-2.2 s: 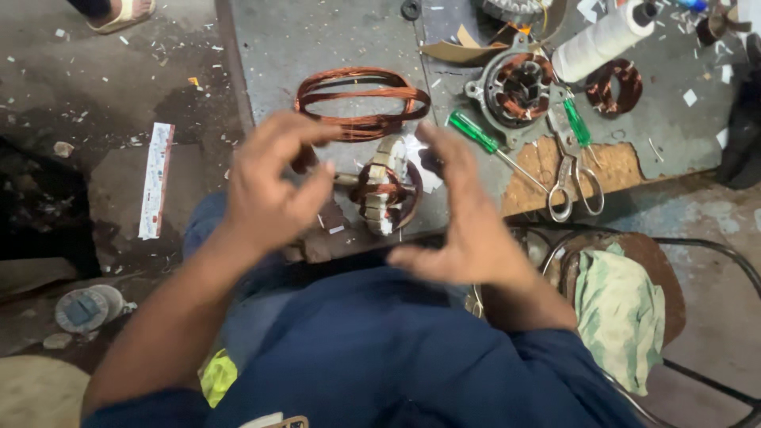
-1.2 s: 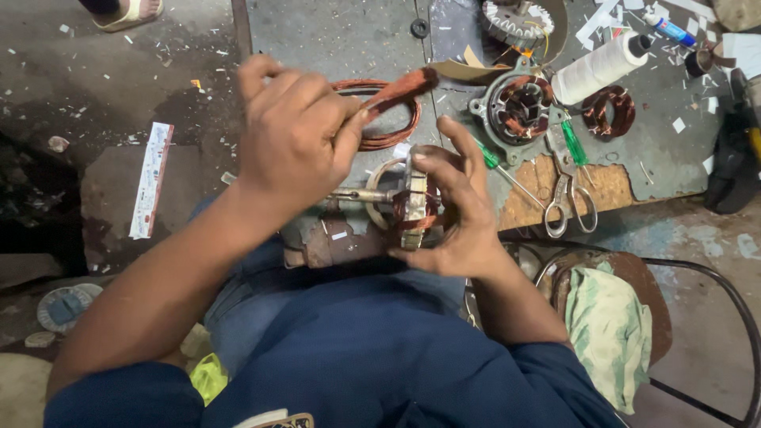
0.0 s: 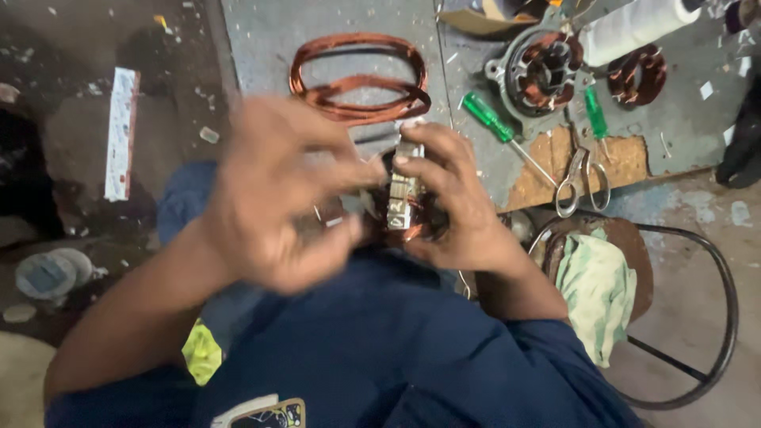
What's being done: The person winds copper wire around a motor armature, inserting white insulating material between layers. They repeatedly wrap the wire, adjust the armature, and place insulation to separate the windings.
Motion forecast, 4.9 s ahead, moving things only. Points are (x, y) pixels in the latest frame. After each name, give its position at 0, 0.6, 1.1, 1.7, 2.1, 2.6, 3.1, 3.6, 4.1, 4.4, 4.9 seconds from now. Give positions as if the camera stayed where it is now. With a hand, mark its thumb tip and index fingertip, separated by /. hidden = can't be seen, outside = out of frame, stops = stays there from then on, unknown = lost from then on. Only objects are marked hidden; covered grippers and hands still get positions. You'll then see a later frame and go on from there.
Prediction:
slotted metal motor armature with shaft: (404, 188) (398, 181) (393, 183) (399, 181) (398, 174) (388, 175) (391, 181) (373, 172) (393, 183) (392, 175) (387, 172)
left hand: (359, 212)/(371, 154) (386, 219)/(386, 198) (373, 194)/(374, 175) (369, 199)/(380, 180) (373, 188)/(370, 172) (367, 193)/(360, 181) (377, 195)/(377, 176) (383, 109)/(379, 54) (374, 197)/(376, 172) (372, 190)/(371, 172) (368, 196)/(368, 178)
right hand: (397, 235)/(403, 163) (411, 200)/(429, 189) (408, 176)/(418, 174) (416, 201)/(426, 181) (411, 195)/(417, 183) (406, 199)/(409, 182) (418, 197)/(427, 182) (400, 161)/(377, 71) (414, 192)/(414, 172) (411, 189)/(416, 175) (408, 197)/(406, 172)

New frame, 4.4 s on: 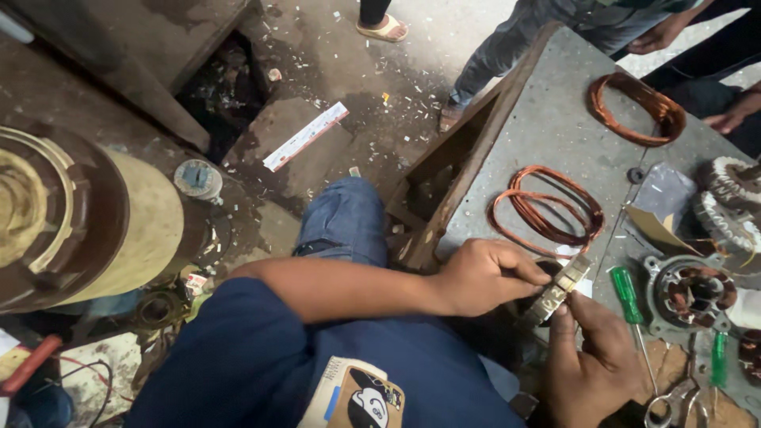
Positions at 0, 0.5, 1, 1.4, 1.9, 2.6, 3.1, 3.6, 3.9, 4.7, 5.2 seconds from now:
slotted metal motor armature with shaft: (559, 290) (562, 286) (580, 289) (580, 289) (580, 289) (580, 289) (580, 289) (584, 298) stops
small white insulation paper piece: hidden hidden hidden hidden (595, 346) (580, 359) (588, 346) (589, 322) (589, 318) (590, 319) hidden
left hand: (535, 289)/(543, 277) (533, 290)/(542, 280) (523, 278)/(532, 267) (549, 299)/(559, 294) (594, 356)/(623, 353) (577, 357)/(610, 352) (587, 343)/(604, 331) (560, 337)/(569, 291) (558, 337)/(567, 294) stops
right hand: (564, 309)/(577, 303) (562, 313)/(579, 295) (596, 349)/(626, 335) (555, 350)/(589, 336) (575, 366)/(592, 358) (564, 367)/(566, 344) (576, 350)/(593, 339) (583, 326)/(605, 328) (583, 324)/(604, 327) (581, 323)/(602, 319) (588, 322)/(588, 315)

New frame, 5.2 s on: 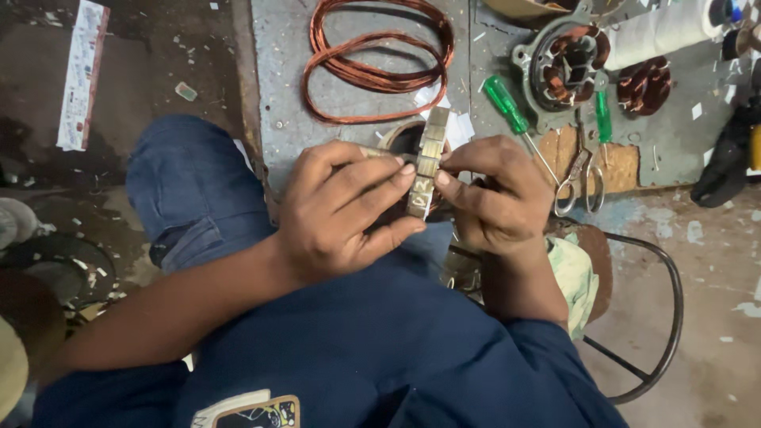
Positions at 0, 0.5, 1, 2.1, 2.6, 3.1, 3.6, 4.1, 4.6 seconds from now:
slotted metal motor armature with shaft: (428, 163) (421, 154) (418, 161) (415, 154) stops
copper wire coil: (375, 78) (372, 67) (376, 64) (366, 22) (359, 12) (357, 16) (351, 41) (444, 41) (471, 75)
left hand: (419, 221)/(407, 170) (340, 52)/(337, 16) (369, 120)/(366, 97) (332, 43)/(310, 37) (255, 55)/(268, 66) (268, 63)/(276, 68) (352, 139)/(365, 94) (363, 123)/(361, 105) (397, 147)/(380, 112)
right hand: (448, 178)/(439, 176) (394, 221)/(445, 90) (394, 211)/(433, 104) (359, 68)/outside (422, 62)/(453, 22) outside/(463, 14) (394, 90)/(441, 86) (497, 107)/(542, 97) (429, 148)/(439, 122)

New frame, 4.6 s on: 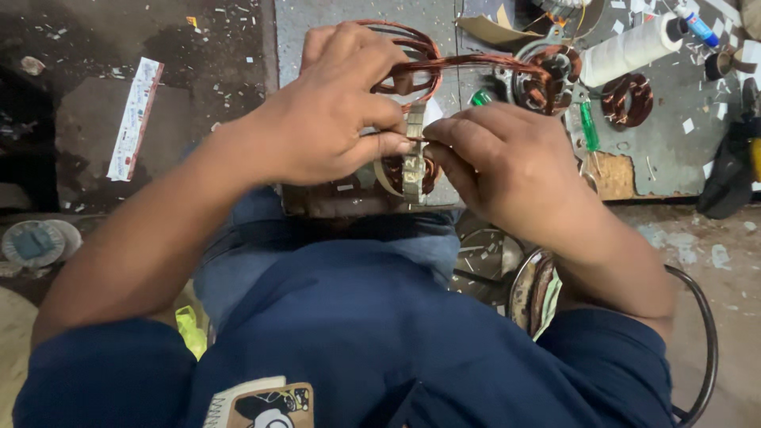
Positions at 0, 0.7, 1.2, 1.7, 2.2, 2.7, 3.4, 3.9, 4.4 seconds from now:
copper wire coil: (458, 95) (460, 102) (455, 104) (435, 121) (444, 118) (446, 117) (454, 122) (463, 116) (460, 116)
left hand: (403, 157)/(389, 131) (389, 153)/(387, 136) (391, 152)/(388, 138) (379, 112)/(376, 94) (375, 119)/(374, 104) (379, 121)/(375, 104) (384, 120)/(378, 108) (385, 121)/(385, 103) (387, 124)/(387, 105)
right hand: (428, 152)/(433, 130) (431, 158)/(442, 145) (436, 154)/(442, 140) (434, 173)/(463, 94) (418, 239)/(453, 146) (396, 222)/(416, 113) (429, 122)/(429, 113) (424, 107)/(428, 91) (417, 85)/(413, 77)

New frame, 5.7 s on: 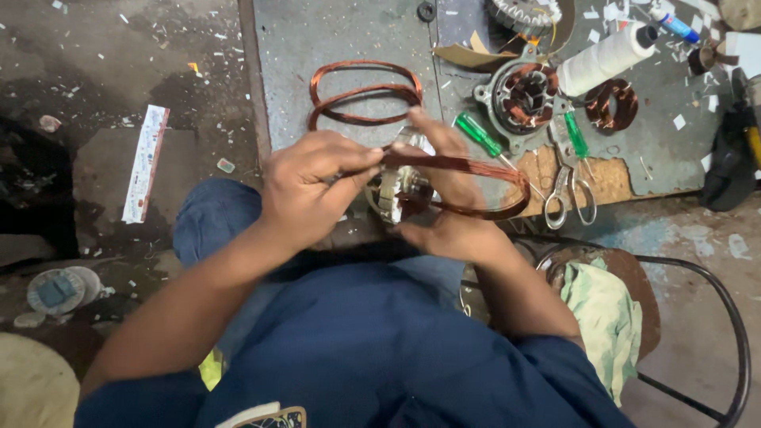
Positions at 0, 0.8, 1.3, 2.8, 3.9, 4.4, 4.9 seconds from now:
copper wire coil: (438, 182) (409, 160) (411, 172) (462, 192) (433, 187) (460, 187) (458, 171)
left hand: (373, 168)/(376, 153) (378, 163)/(383, 150) (374, 167)/(374, 156) (397, 214)/(404, 192) (398, 210)/(401, 191) (405, 207)/(423, 178) (403, 206)/(434, 195)
right hand: (394, 230)/(407, 144) (421, 168)/(418, 150) (414, 173)/(422, 167) (520, 162)/(518, 133) (453, 198)/(463, 164) (480, 193)/(455, 170) (433, 210)/(441, 198)

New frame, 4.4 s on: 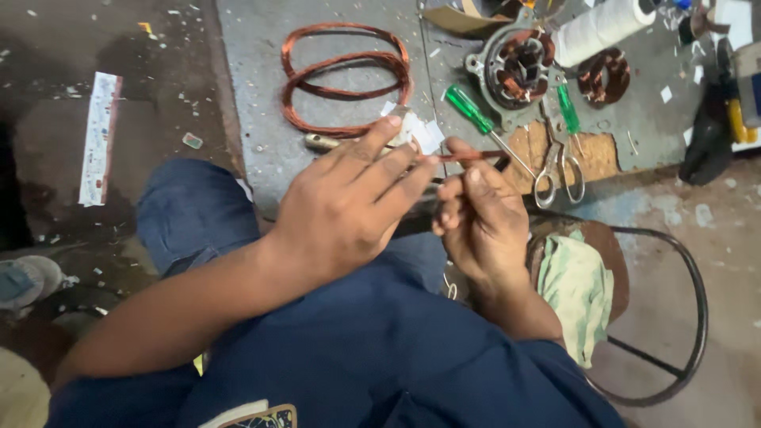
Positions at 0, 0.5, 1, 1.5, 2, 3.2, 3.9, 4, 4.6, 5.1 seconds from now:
slotted metal motor armature with shaft: (395, 145) (392, 150) (399, 158) (399, 162) (400, 167) (400, 166) (399, 168) stops
copper wire coil: (458, 166) (458, 150) (402, 147) (404, 149) (400, 134) (413, 169) (417, 178) (418, 171) (418, 193) (435, 188)
left hand: (404, 190)/(426, 158) (404, 189)/(442, 179) (351, 183)/(369, 160) (365, 186)/(374, 177) (354, 163)/(361, 148) (376, 158)/(396, 142) (378, 154)/(383, 142) (378, 154)/(382, 143) (385, 153)/(379, 138) (399, 190)/(401, 156)
right hand: (480, 173)/(454, 148) (430, 191)/(439, 179) (412, 184)/(416, 167) (408, 190)/(411, 178) (420, 193)/(413, 182) (428, 168)/(422, 150) (421, 164)/(429, 154) (416, 173)/(425, 150) (456, 194)/(410, 155) (440, 199)/(446, 167)

